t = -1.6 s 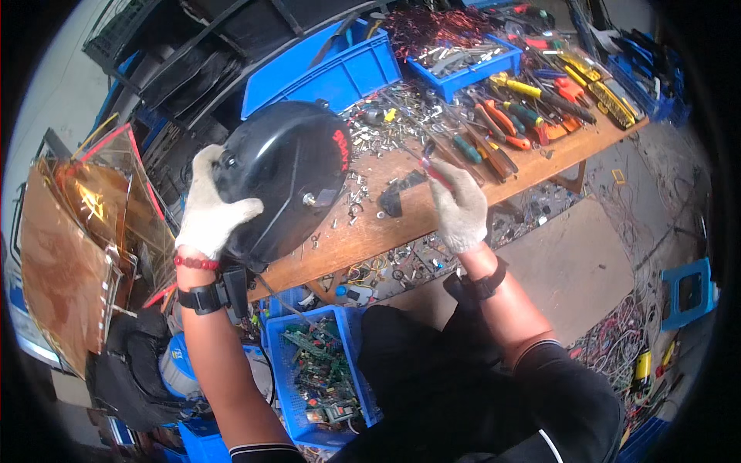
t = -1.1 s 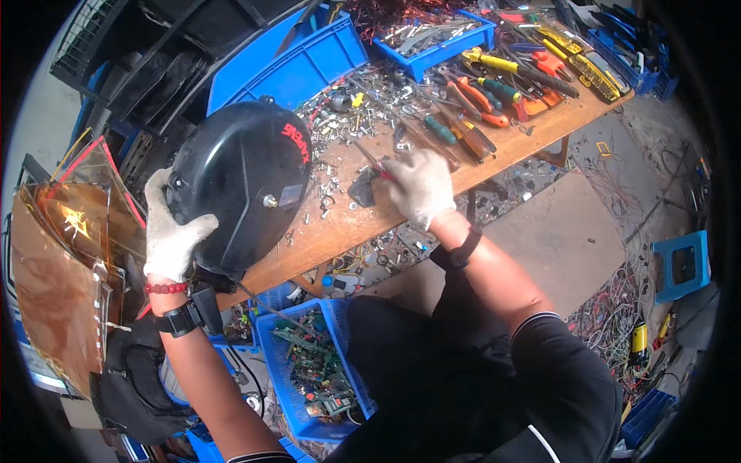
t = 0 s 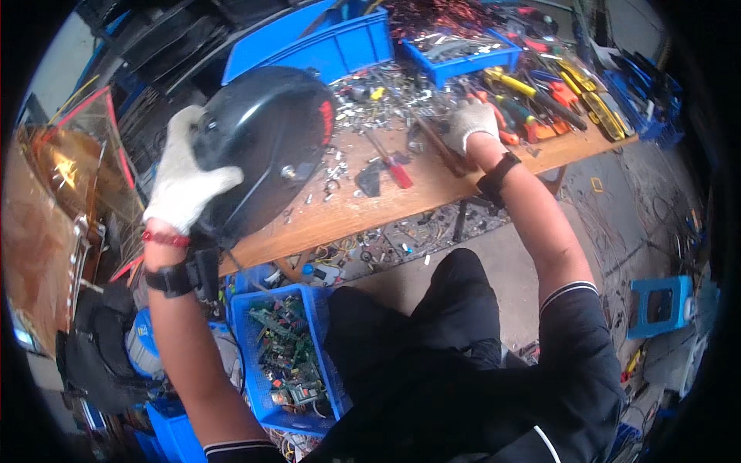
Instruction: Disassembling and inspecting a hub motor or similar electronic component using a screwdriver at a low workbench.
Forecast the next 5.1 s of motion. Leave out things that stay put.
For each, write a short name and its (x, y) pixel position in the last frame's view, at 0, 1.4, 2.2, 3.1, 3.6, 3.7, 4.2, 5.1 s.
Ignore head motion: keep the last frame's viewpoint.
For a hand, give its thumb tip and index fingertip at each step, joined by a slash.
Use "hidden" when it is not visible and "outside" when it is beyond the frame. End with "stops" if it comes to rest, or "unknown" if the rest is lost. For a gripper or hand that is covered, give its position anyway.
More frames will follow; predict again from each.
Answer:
black XAPENG hub motor housing: (262, 150) (264, 141) (264, 140) (272, 144) (280, 143) (282, 144) (274, 147) (297, 151)
green-handled screwdriver: (441, 123) (288, 105) (234, 120) (196, 80) (293, 63) (314, 67) (383, 59) (366, 76)
left hand: (232, 175)/(204, 113) (254, 167)/(227, 107) (257, 160)/(231, 104) (259, 175)/(241, 115) (263, 178)/(249, 120) (266, 178)/(253, 120) (254, 185)/(227, 120) (268, 206)/(244, 145)
right hand: (455, 125)/(458, 113) (355, 104)/(324, 89) (337, 96)/(302, 89) (235, 56)/(245, 45) (328, 60)/(317, 45) (348, 62)/(336, 47) (390, 68)/(397, 64) (360, 80)/(360, 94)

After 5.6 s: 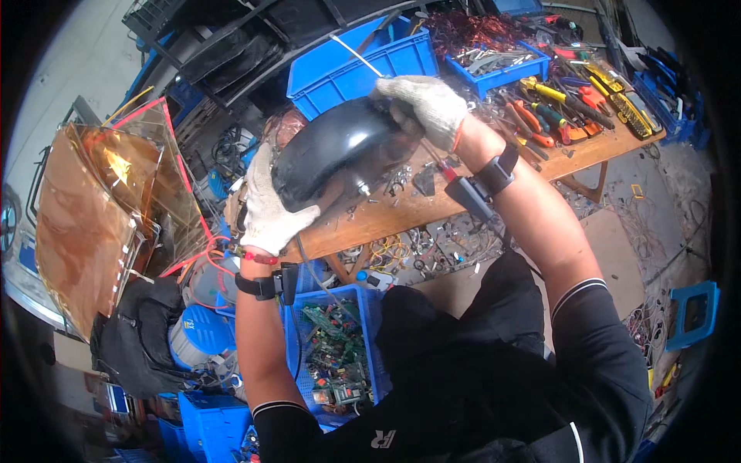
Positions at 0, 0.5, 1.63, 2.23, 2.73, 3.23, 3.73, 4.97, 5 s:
black XAPENG hub motor housing: (345, 156) (338, 159) (369, 220) (345, 158) (350, 153) (329, 157) stops
red-handled screwdriver: (442, 167) (442, 167) (442, 167) (442, 167) (442, 167) (442, 167) (440, 156) (402, 92) (398, 93)
green-handled screwdriver: (381, 76) (418, 92) (450, 153) (478, 125) (498, 122) (500, 136) (470, 150) stops
left hand: (314, 209)/(268, 146) (325, 197)/(293, 128) (376, 284)/(382, 247) (314, 171)/(320, 109) (356, 138)/(344, 81) (316, 139)/(310, 85) (319, 143)/(318, 88) (320, 131)/(312, 82) (320, 132)/(312, 83)
right hand: (379, 84)/(379, 101) (411, 105)/(402, 118) (476, 161)/(474, 152) (465, 146)/(463, 140) (445, 147)/(443, 141) (472, 156)/(468, 152) (443, 169)/(448, 166) (422, 88)/(436, 84) (415, 92)/(430, 87)

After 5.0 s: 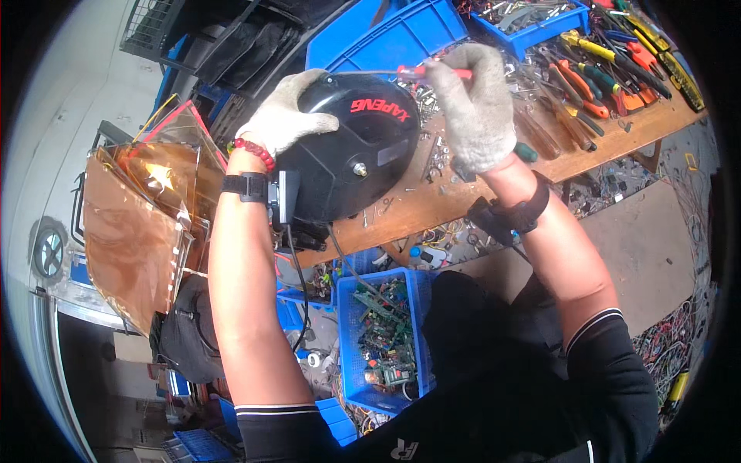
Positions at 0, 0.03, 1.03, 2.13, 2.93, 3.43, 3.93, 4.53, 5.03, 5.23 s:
red-handled screwdriver: (408, 73) (403, 75) (395, 85) (390, 86) (392, 84) (494, 109) (506, 126) stops
green-handled screwdriver: (521, 149) (521, 149) (521, 149) (521, 149) (521, 149) (521, 149) (490, 145) (372, 93) (280, 131) (249, 146)
left hand: (332, 126)/(316, 71) (332, 126)/(315, 72) (338, 125)/(321, 71) (338, 125)/(321, 72) (337, 126)/(321, 73) (328, 125)/(317, 71) (340, 129)/(328, 72) (344, 144)/(334, 86) stops
right hand: (432, 64)/(452, 55) (424, 70)/(445, 60) (414, 90)/(432, 77) (403, 106)/(409, 78) (416, 93)/(419, 62) (488, 84)/(485, 71) (515, 142)/(514, 128) (482, 89)/(473, 65) (453, 77)/(427, 57) (438, 67)/(420, 52)

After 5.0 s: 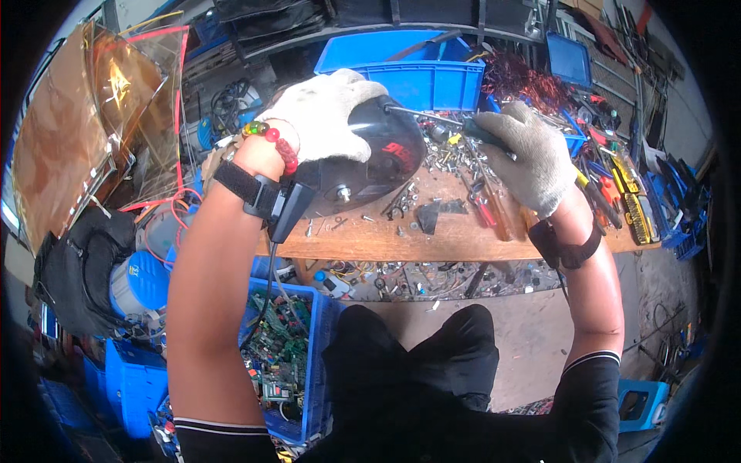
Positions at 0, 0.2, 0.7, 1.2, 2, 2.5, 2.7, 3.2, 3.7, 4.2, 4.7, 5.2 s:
black XAPENG hub motor housing: (353, 154) (348, 156) (362, 158) (366, 161) (361, 167) (362, 154) (357, 156) (337, 145) (330, 170) (322, 200) (350, 251) (356, 242)
green-handled screwdriver: (468, 126) (457, 118) (469, 88) (480, 109) (463, 89) (524, 226) (478, 269) (474, 251) (463, 240) (446, 239) (443, 243) (444, 246)
left hand: (357, 149)/(375, 91) (354, 149)/(371, 90) (357, 158)/(383, 99) (362, 169)/(392, 111) (359, 169)/(392, 115) (361, 140)/(381, 76) (346, 137)/(365, 69) (290, 130)/(293, 57) (260, 199)/(248, 91) (263, 262)/(224, 149) (316, 302)/(277, 270) (347, 310)/(335, 295)
right hand: (485, 148)/(477, 122) (482, 135)/(477, 116) (469, 92)/(473, 85) (489, 119)/(473, 105) (476, 96)/(489, 72) (512, 228)/(505, 236) (469, 271)/(462, 279) (460, 254)/(456, 266) (439, 244)/(439, 253) (419, 244)/(408, 246) (435, 234)/(415, 250) (431, 246)/(422, 249)

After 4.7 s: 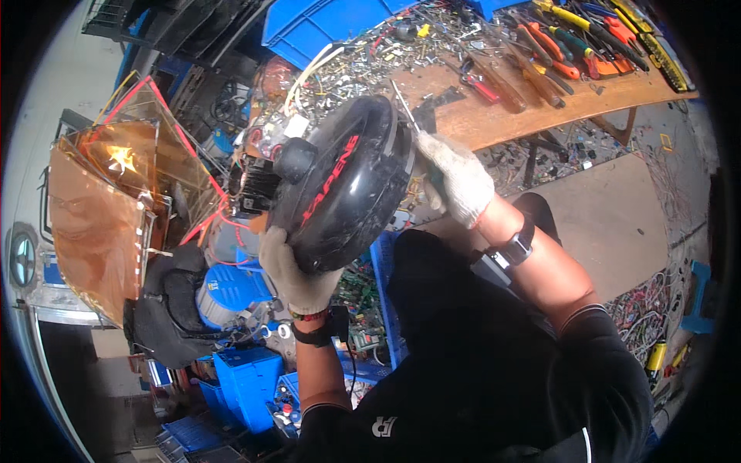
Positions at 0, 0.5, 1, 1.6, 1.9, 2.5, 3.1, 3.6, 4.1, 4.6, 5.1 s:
black XAPENG hub motor housing: (343, 183) (359, 171) (356, 174) (342, 150) (314, 108) (305, 119) (300, 123) (306, 117) (315, 107) stops
red-handled screwdriver: (470, 79) (470, 79) (470, 79) (470, 79) hidden hidden hidden (475, 82) (436, 30) (341, 31) (316, 51)
green-handled screwdriver: (421, 139) (444, 141) (439, 140) (443, 106) (384, 39) (350, 44) (451, 64) (435, 100) stops
left hand: (342, 242)/(278, 228) (381, 239)/(356, 229) (286, 224)/(308, 201) (313, 237)/(307, 204) (325, 193)/(316, 170) (318, 208)/(306, 182) (262, 99)/(233, 53) (277, 93)/(242, 47) (294, 73)/(271, 26) (297, 75)/(275, 30) (297, 78)/(275, 32)
right hand: (421, 133)/(412, 156) (438, 146)/(434, 152) (422, 143)/(428, 149) (430, 123)/(426, 109) (388, 94)/(381, 29) (377, 91)/(353, 34) (453, 58)/(459, 58) (475, 93)/(484, 80) (474, 38)/(477, 23) (374, 44)/(381, 23) (340, 72)/(343, 50)

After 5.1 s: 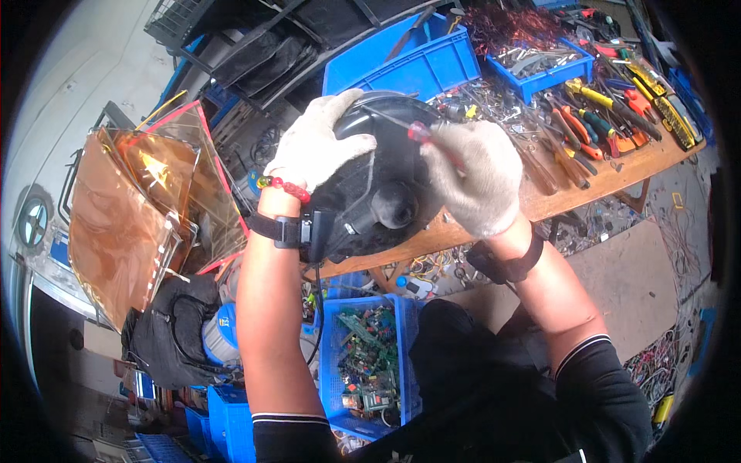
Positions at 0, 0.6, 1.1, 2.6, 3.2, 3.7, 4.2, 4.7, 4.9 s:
red-handled screwdriver: (418, 133) (411, 141) (425, 123) (435, 122) (428, 141) stops
left hand: (368, 144)/(351, 95) (369, 148)/(356, 96) (372, 153)/(354, 96) (376, 159)/(357, 99) stops
right hand: (424, 152)/(429, 133) (423, 171)/(415, 150) (440, 122)/(437, 101) (449, 118)/(460, 96) (435, 171)/(444, 133) (447, 152)/(455, 129) (441, 155)/(455, 124) (446, 172)/(454, 134) (447, 171)/(455, 134)

